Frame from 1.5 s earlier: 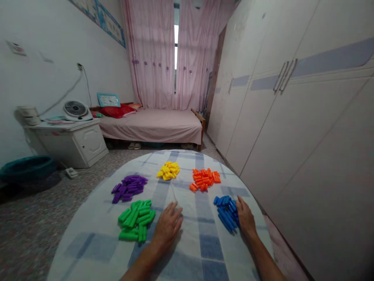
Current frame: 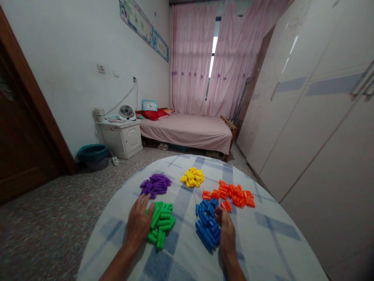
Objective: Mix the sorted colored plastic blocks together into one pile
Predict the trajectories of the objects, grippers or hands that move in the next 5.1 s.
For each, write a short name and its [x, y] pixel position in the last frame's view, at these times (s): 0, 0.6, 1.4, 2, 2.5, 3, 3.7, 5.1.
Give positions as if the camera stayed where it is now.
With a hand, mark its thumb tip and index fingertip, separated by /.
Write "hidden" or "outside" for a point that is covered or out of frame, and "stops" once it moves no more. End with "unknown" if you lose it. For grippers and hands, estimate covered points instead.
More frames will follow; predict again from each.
green plastic blocks: [161, 222] [190, 225] [191, 209] stops
orange plastic blocks: [231, 195] [231, 195] [229, 196] [221, 198] [210, 199] [209, 204] [198, 202] [210, 211]
left hand: [154, 204]/[152, 196] [187, 203]/[188, 198] [186, 198]/[188, 196] [185, 196]/[187, 195] [184, 196]/[187, 193] [185, 196]/[187, 193] [185, 196]/[188, 192] [153, 178]/[154, 177]
right hand: [225, 211]/[217, 208] [223, 212]/[216, 208] [247, 191]/[247, 188] [229, 187]/[225, 188] [208, 184]/[204, 181] [214, 179]/[212, 181] [195, 194]/[191, 192] [227, 210]/[222, 208]

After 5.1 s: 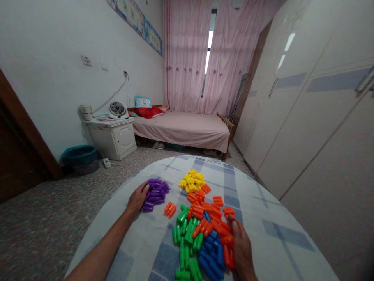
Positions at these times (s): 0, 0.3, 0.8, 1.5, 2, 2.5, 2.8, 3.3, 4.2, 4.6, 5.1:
orange plastic blocks: [212, 219] [212, 219] [212, 219] [212, 219] [212, 219] [212, 219] [212, 219] [212, 219] [212, 219] [212, 219] [220, 227]
purple plastic blocks: [155, 193] [170, 200] [190, 204] [189, 208] [197, 204] stops
yellow plastic blocks: [192, 181] [192, 181] [192, 181] [192, 181] [194, 181] [197, 187] [196, 190] [198, 202] [201, 209] [202, 208] [211, 209]
left hand: [148, 186]/[150, 183] [168, 189]/[171, 189] [195, 196]/[199, 191] [184, 181]/[186, 182] [195, 169]/[193, 169] [206, 184]/[203, 179] [206, 190]/[208, 189] [193, 182]/[192, 180] [207, 188]/[205, 185] [205, 188]/[204, 183] [214, 216]/[214, 207]

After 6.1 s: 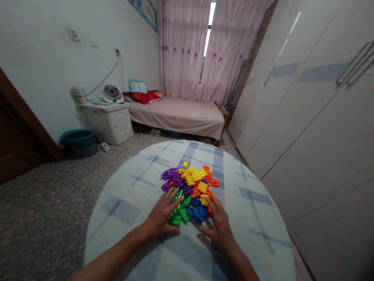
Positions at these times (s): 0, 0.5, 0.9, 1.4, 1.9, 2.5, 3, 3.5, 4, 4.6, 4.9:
blue plastic blocks: [198, 211] [198, 195] [198, 198] [199, 202] [196, 197] [198, 205] [205, 194] [204, 201] stops
green plastic blocks: [180, 209] [186, 194] [179, 194] [183, 203] [185, 207] [189, 208] [186, 213] [192, 202] [185, 199] [194, 204] [194, 204]
orange plastic blocks: [206, 185] [208, 179] [206, 180] [203, 181] [195, 181] [201, 176] [203, 176] [199, 185] [195, 192] stops
purple plastic blocks: [174, 179] [173, 172] [177, 171] [176, 168] [174, 170] [178, 166] [176, 164] [180, 171] [183, 172] [178, 173] [177, 177]
yellow plastic blocks: [196, 180] [197, 172] [195, 172] [191, 174] [184, 180] [192, 179] [191, 169] [188, 176] [190, 174] [185, 180] [184, 185]
left hand: [179, 231]/[184, 197] [187, 201]/[186, 181] [171, 174]/[168, 168] [178, 175]/[178, 170] [170, 177]/[172, 173] [186, 183]/[184, 177] [176, 180]/[178, 174] [170, 165]/[170, 162] [185, 163]/[188, 163] [173, 158]/[176, 158] [182, 157]/[184, 156]
right hand: [202, 222]/[207, 198] [198, 200]/[203, 183] unknown

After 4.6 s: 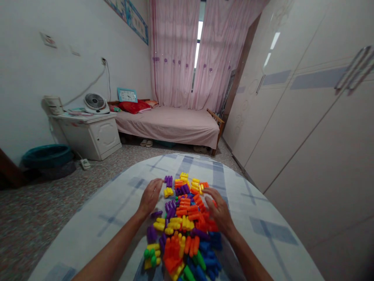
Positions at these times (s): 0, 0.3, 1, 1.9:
blue plastic blocks: [207, 256] [207, 256] [207, 256] outside
green plastic blocks: [193, 265] [193, 265] [193, 265] outside
orange plastic blocks: [192, 220] [193, 215] [193, 219] [178, 250]
purple plastic blocks: [168, 211] [167, 214] [168, 214] [167, 221]
yellow plastic blocks: [178, 219] [177, 219] [176, 226] [177, 253]
left hand: [161, 184]/[166, 183] [175, 178]/[177, 177] [189, 173]/[192, 182] [158, 233]/[167, 226]
right hand: [207, 199]/[202, 194] [202, 182]/[201, 179] [190, 176]/[188, 182] [186, 278]/[184, 246]

